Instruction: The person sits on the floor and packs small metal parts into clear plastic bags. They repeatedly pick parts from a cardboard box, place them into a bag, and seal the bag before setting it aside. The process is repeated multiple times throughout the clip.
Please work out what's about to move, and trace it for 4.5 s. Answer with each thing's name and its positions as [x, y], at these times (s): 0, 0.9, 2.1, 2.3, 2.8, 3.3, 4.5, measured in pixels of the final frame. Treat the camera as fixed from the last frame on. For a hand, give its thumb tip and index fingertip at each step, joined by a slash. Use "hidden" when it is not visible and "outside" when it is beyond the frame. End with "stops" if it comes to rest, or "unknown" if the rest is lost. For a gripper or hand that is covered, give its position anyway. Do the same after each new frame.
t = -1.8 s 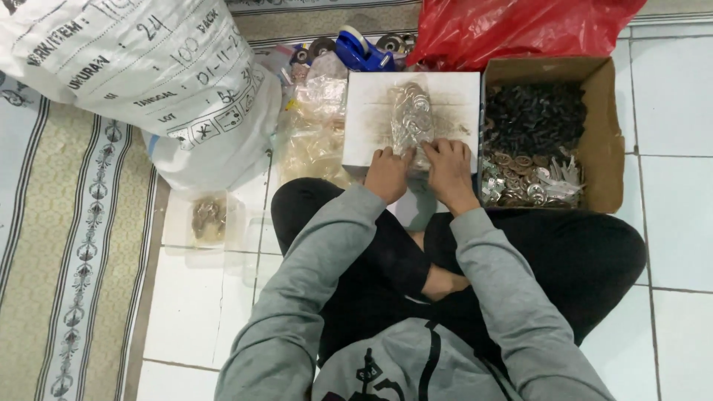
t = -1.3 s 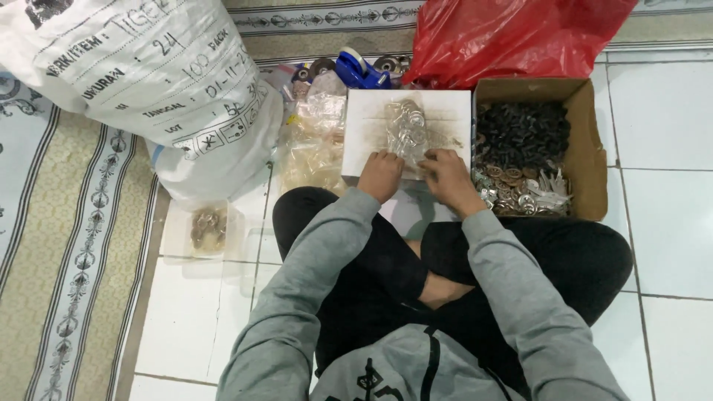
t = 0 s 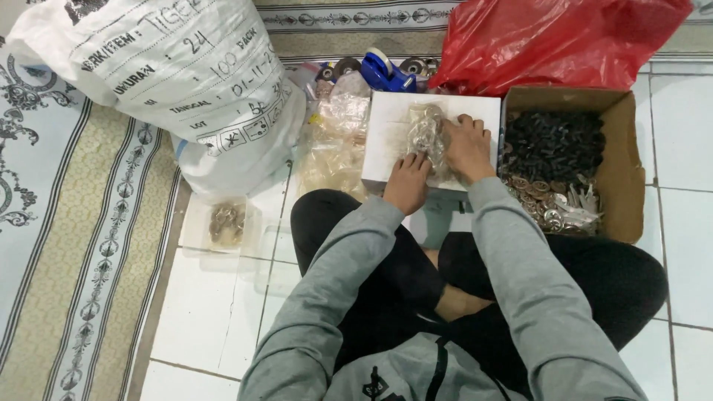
left hand: [423, 183]/[427, 171] [422, 177]/[421, 175] [420, 148]/[419, 148] [420, 143]/[417, 144] [441, 158]/[441, 142] [450, 167]/[441, 140] [454, 173]/[441, 141]
right hand: [452, 148]/[443, 124] [447, 172]/[445, 173] [448, 145]/[448, 141] [448, 143]/[450, 140] [447, 139]/[452, 140] [467, 145]/[467, 141] [397, 71]/[399, 74]

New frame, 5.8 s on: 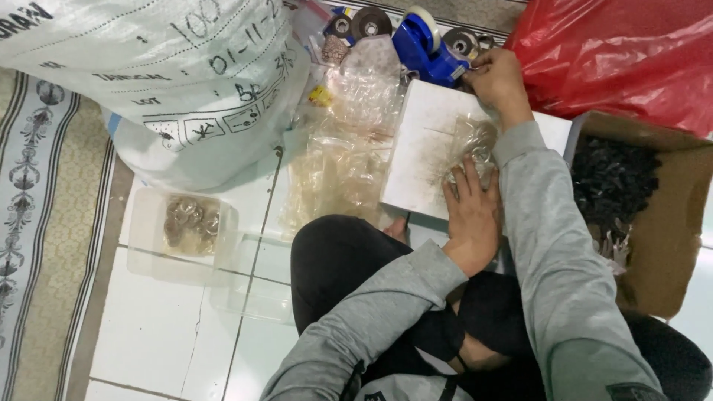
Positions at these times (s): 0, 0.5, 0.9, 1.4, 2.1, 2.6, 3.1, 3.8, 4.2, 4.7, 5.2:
clear bag filled with metal parts: [474, 148] [479, 149] [480, 147] [478, 145] [500, 174] [488, 169] [499, 172] [489, 175] [487, 171] [480, 171] [256, 183]
piece of clear tape: [465, 71] [505, 124] [481, 159] [475, 155] hidden hidden hidden hidden hidden hidden hidden
left hand: [494, 202]/[495, 167] [493, 203]/[491, 174] [494, 210]/[487, 183] [487, 205]/[477, 177] [477, 168]/[482, 158] [481, 157]/[463, 148] [479, 184]/[461, 149] [483, 196]/[484, 159] [466, 162]/[458, 160] [457, 162]/[432, 145] [245, 207]/[197, 194]
right hand: [462, 76]/[471, 66] [510, 125]/[512, 118] [485, 159]/[493, 151] [481, 159]/[498, 150] [523, 176]/[527, 164] [505, 150]/[506, 165] [509, 175]/[521, 159] [489, 198]/[503, 160] [507, 171]/[512, 170] [494, 152]/[511, 139] [279, 153]/[272, 135]

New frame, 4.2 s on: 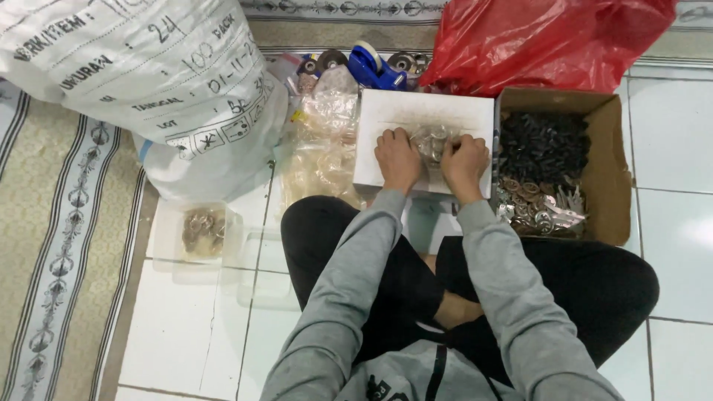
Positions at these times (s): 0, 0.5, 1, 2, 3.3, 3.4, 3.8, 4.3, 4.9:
clear bag filled with metal parts: [431, 146] [425, 144] [254, 168] [201, 232] [210, 231] stops
small bunch of round metal parts: hidden hidden hidden hidden hidden hidden hidden [525, 176] [444, 148]
left hand: [413, 141]/[407, 142] [399, 137]/[381, 132] [236, 186]/[201, 185] [239, 224]/[228, 214] [498, 192]/[504, 190] [495, 191]/[501, 189] [488, 191]/[494, 188] [506, 181]/[495, 164] [444, 153]/[440, 149]
right hand: [450, 145]/[455, 145] [436, 133]/[449, 122] [263, 151]/[256, 139] [231, 210]/[215, 201] [529, 204]/[528, 186] [530, 203]/[531, 191] [532, 192]/[527, 187] [536, 175]/[530, 171] [452, 150]/[450, 147]

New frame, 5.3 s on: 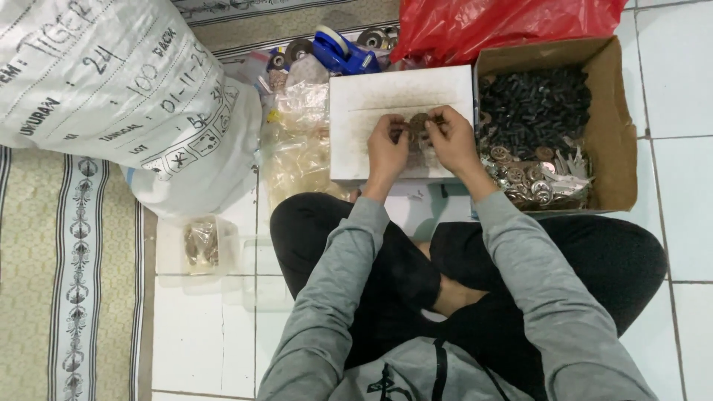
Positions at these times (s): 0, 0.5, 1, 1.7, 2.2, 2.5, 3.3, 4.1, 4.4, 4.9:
small bunch of round metal parts: hidden hidden hidden hidden hidden hidden [526, 152] [417, 131] stops
left hand: [405, 131]/[403, 118] [404, 143]/[399, 124] [420, 139]/[420, 122] [483, 181]/[490, 175] [480, 179]/[486, 173] [481, 177]/[486, 173] [480, 163]/[479, 150] [402, 143]/[399, 118] [417, 150]/[402, 117] [501, 188]/[508, 174]
right hand: [430, 121]/[428, 117] [425, 137]/[421, 133] [494, 131]/[490, 119] [513, 197]/[517, 170] [519, 203]/[528, 190] [531, 194]/[543, 186] [538, 158]/[538, 147] [431, 134]/[429, 120] [425, 143]/[419, 121] [551, 190]/[561, 172]

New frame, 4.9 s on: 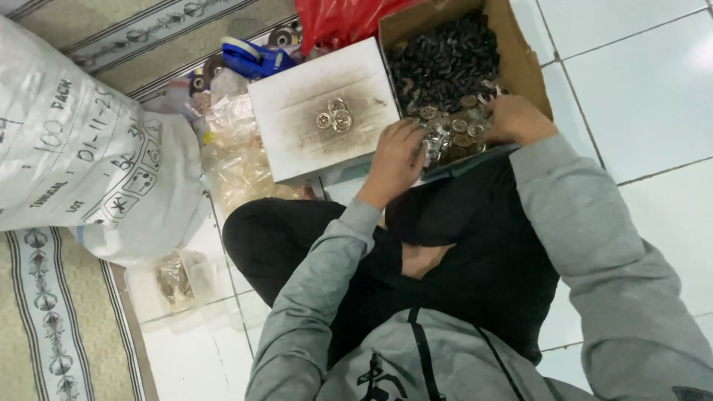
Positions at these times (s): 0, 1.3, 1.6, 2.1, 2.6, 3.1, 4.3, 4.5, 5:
small bunch of round metal parts: hidden [445, 114] [366, 117] [332, 123] [332, 123] [332, 123] [332, 123] hidden hidden
small bunch of round metal parts: hidden hidden hidden hidden hidden hidden [464, 89] [390, 103] [329, 109]
left hand: [427, 147]/[429, 132] [438, 123]/[434, 112] [360, 126]/[360, 119] [310, 127]/[301, 108] [423, 101]/[429, 93] [422, 100]/[428, 94] [449, 106]/[451, 106] [390, 115]/[388, 111] [315, 120]/[309, 100]
right hand: [481, 136]/[487, 117] [443, 119]/[449, 115] [376, 118]/[377, 115] [358, 112]/[351, 94] [432, 111]/[425, 103] [441, 105]/[442, 109] [474, 79]/[479, 92] [400, 93]/[400, 99] [330, 103]/[333, 99]

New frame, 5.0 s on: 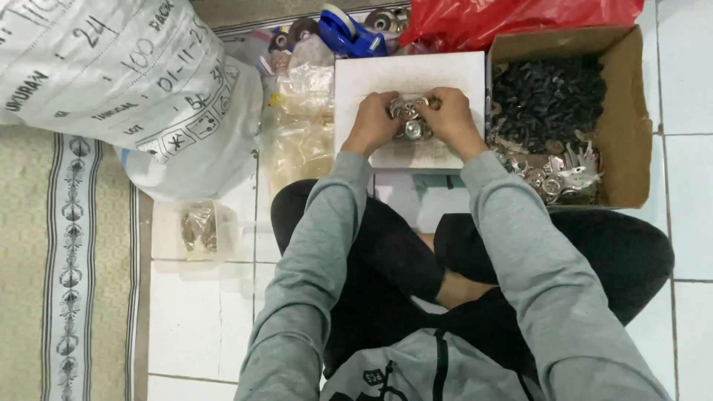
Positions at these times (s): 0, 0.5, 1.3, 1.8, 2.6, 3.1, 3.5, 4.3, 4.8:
small bunch of round metal parts: [408, 109] [423, 119] [402, 113] [402, 113] hidden hidden hidden hidden hidden
round silver metal part: hidden hidden hidden hidden [494, 141] [435, 111] hidden hidden hidden
empty clear plastic bag: hidden hidden hidden hidden hidden hidden hidden [294, 147] [277, 151]
left hand: [397, 117]/[397, 95] [416, 118]/[424, 100] [527, 180]/[522, 186] [537, 182]/[529, 190] [452, 132]/[451, 116] [411, 118]/[401, 103] [412, 131]/[407, 101] [299, 171]/[278, 145] [267, 169]/[265, 165]
right hand: [419, 105]/[422, 102] [502, 104]/[499, 100] [547, 184]/[549, 180] [550, 193]/[552, 174] [498, 142]/[496, 131] [444, 109]/[441, 99] [426, 146]/[423, 108] [410, 174]/[438, 137] [409, 178]/[437, 139]

